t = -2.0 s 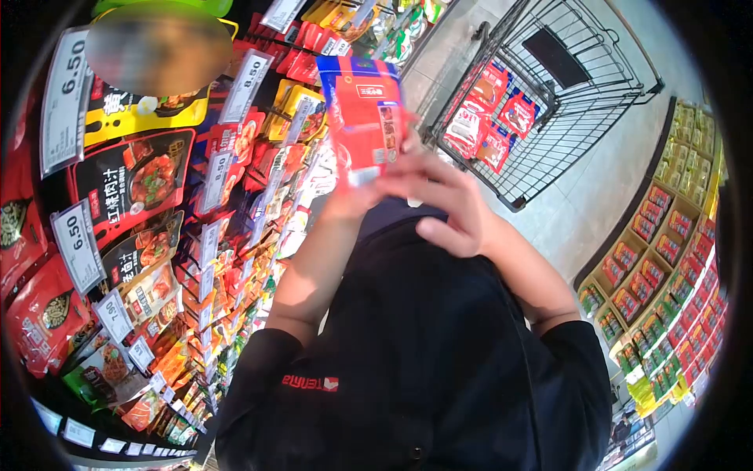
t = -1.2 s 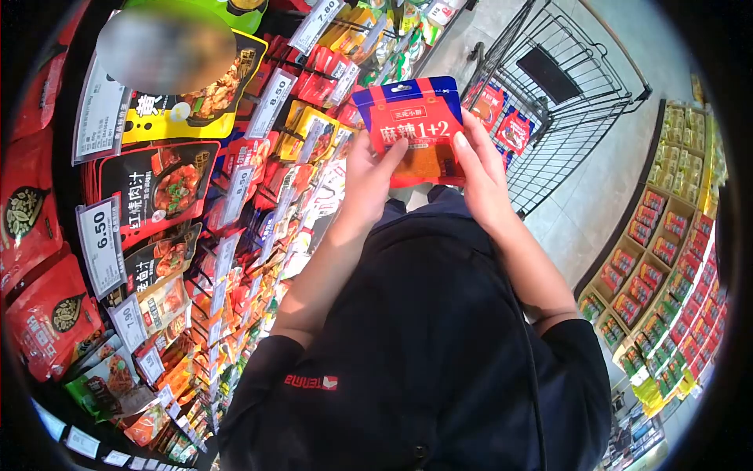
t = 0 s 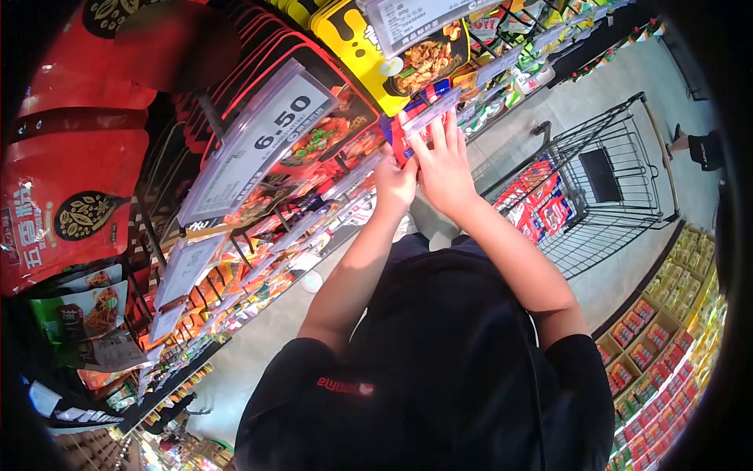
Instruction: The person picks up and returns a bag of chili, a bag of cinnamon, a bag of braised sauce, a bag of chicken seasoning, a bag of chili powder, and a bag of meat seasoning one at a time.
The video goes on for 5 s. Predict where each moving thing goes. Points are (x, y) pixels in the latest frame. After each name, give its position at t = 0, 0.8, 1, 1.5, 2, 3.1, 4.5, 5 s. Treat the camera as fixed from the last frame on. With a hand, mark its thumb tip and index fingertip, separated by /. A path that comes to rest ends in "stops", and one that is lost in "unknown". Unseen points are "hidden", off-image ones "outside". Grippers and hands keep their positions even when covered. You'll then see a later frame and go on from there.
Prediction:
red and blue Mala 1+2 seasoning bag: (532, 228) (532, 228) (532, 228) (532, 228) (532, 233) (588, 228) (460, 206) (498, 199)
left hand: (416, 155)/(406, 136) (386, 150)/(393, 142) (412, 173)/(418, 164) (493, 234)/(491, 235) (497, 249)/(494, 251) (520, 222)/(519, 221) (484, 210)/(497, 221) (489, 230)/(490, 209)
right hand: (422, 160)/(404, 120) (378, 132)/(374, 114) (418, 166)/(409, 128) (536, 243)/(539, 244) (530, 234)/(545, 242) (593, 241)/(591, 235) (570, 241)/(542, 226) (521, 237)/(545, 202)

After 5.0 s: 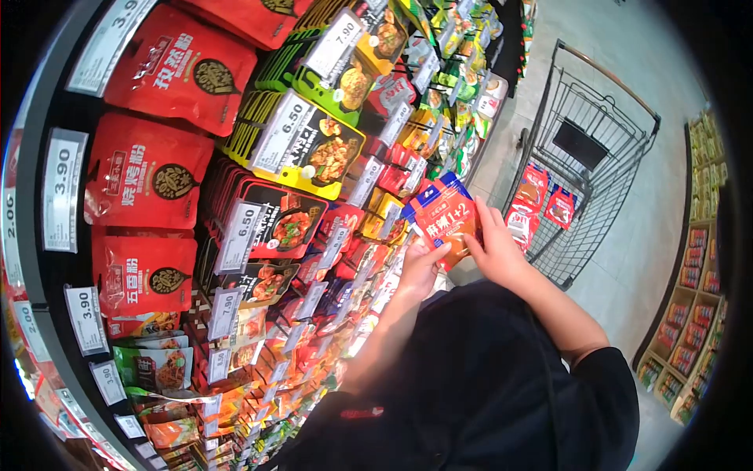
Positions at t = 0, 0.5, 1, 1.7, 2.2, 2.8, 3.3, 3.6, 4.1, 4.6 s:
red and blue Mala 1+2 seasoning bag: (444, 219) (395, 204) (375, 193) (373, 188) (374, 191) hidden hidden hidden hidden hidden
left hand: (449, 247)/(446, 230) (399, 230)/(387, 212) (384, 217)/(370, 202) (380, 215)/(366, 202) (373, 207)/(360, 194) (361, 218)/(361, 212) (449, 262)/(450, 257) (486, 265)/(484, 258) (507, 235)/(496, 223) (498, 227)/(496, 207)
right hand: (470, 238)/(477, 200) (424, 243)/(391, 211) (391, 227)/(365, 203) (384, 221)/(355, 194) (368, 217)/(352, 196) (380, 233)/(356, 206) (537, 265)/(540, 258) (554, 284)/(571, 272) (570, 272)/(584, 265) (574, 262)/(585, 255)

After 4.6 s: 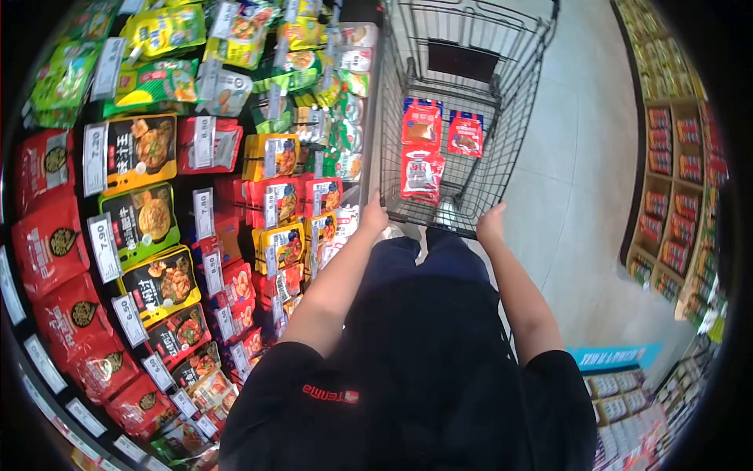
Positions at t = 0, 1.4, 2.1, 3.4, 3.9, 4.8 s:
red and blue chili powder bag: (421, 124) (421, 124) (420, 77) (317, 137) (277, 185) (254, 269)
black wire shopping cart: (453, 112) (449, 48) (436, 30) stops
left hand: (384, 212)/(376, 189) (386, 140)/(377, 117) (384, 126)/(374, 108) (275, 184)/(282, 166) (258, 233)/(250, 213) (216, 279)/(242, 296)
right hand: (486, 218)/(500, 204) (483, 150)/(500, 154) (420, 81)/(434, 83) (333, 143)/(327, 141) (264, 182)/(262, 188) (252, 248)/(261, 248)

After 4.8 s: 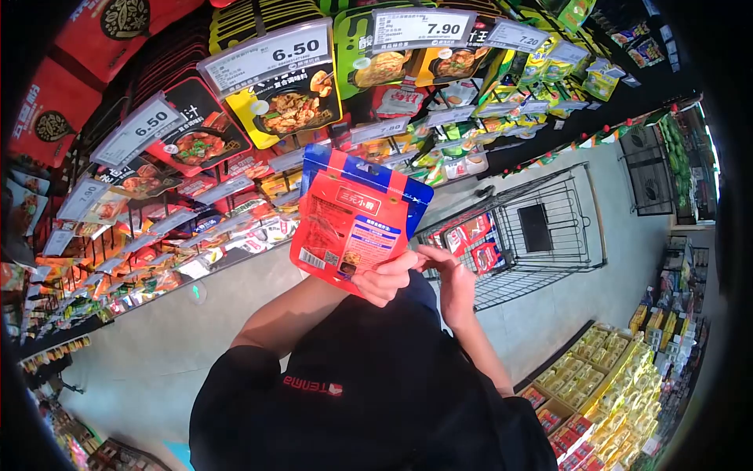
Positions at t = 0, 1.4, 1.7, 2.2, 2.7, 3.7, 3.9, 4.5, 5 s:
red and blue chili powder bag: (356, 224) (369, 146) (362, 142) (353, 137) hidden hidden hidden hidden hidden
red and blue chili powder bag: (474, 230) (474, 230) (474, 230) (474, 230) (474, 230) (479, 223) (490, 221) (521, 218) (471, 205)
left hand: (371, 205)/(387, 258) (359, 171)/(356, 154) (360, 168)/(357, 152) (338, 172)/(337, 163) (379, 254)/(378, 253) (477, 219)/(474, 212) (475, 220)/(473, 212) (496, 217)/(497, 205) (452, 228)/(454, 211)
right hand: (464, 265)/(424, 247) (371, 184)/(363, 140) (368, 172)/(359, 133) (342, 139)/(342, 102) (471, 255)/(482, 237) (482, 232)/(480, 237) (491, 229)/(490, 230) (537, 241)/(537, 235) (487, 233)/(485, 218)

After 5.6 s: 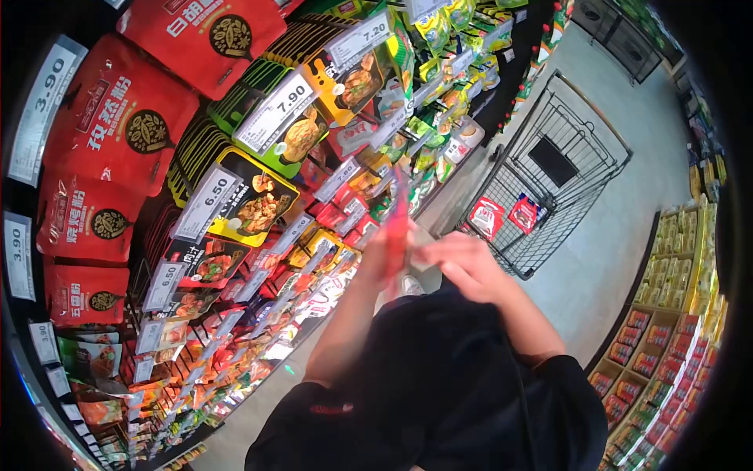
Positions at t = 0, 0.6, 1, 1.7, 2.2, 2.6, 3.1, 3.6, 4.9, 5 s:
red and blue chili powder bag: (398, 230) (416, 202) (409, 209) (336, 204) (332, 194) (325, 196) hidden hidden hidden hidden
red and white braising spice bag: (486, 217) (486, 217) (486, 217) (486, 217) (486, 217) (486, 217) (486, 217) (486, 217) (501, 180) (494, 177)
black wire shopping cart: (544, 184) (544, 184) (544, 184) (544, 184) (544, 184) (544, 184) (544, 184) (529, 198) (543, 183) (543, 183)
left hand: (382, 214)/(399, 218) (387, 215)/(386, 214) (405, 227)/(400, 213) (346, 218)/(337, 205) (341, 212)/(333, 199) (325, 215)/(319, 210) (394, 241)/(393, 240) (484, 200)/(478, 189) (478, 160)/(483, 165) (475, 159)/(479, 158)
right hand: (444, 252)/(428, 245) (465, 182)/(437, 183) (426, 198)/(429, 181) (358, 221)/(331, 194) (338, 210)/(315, 186) (321, 206)/(308, 175) (433, 220)/(427, 202) (500, 235)/(501, 239) (531, 200)/(524, 192) (526, 201)/(518, 192)

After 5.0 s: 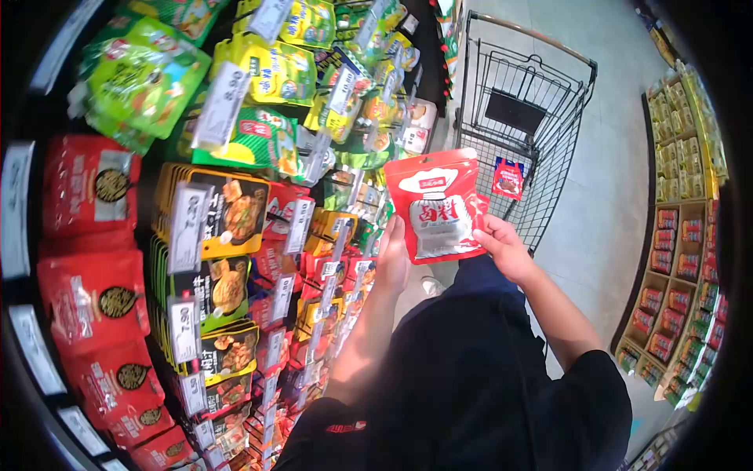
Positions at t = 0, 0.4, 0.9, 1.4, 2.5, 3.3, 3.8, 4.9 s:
red and white braising spice bag: (437, 206) (410, 226) (376, 239) (318, 273) (391, 255) (322, 239) (308, 227) (288, 214)
left hand: (396, 217)/(407, 203) (365, 249)/(379, 228) (366, 235)/(389, 243) (345, 278)/(359, 295) (374, 273)/(376, 254) (331, 260)/(324, 250) (320, 251)/(309, 241) (377, 276)/(373, 270)
right hand: (476, 231)/(464, 223) (452, 249)/(442, 244) (445, 280)/(419, 283) (470, 241)/(433, 251) (422, 253)/(397, 225) (354, 275)/(316, 259) (336, 254)/(308, 243) (424, 232)/(415, 210)

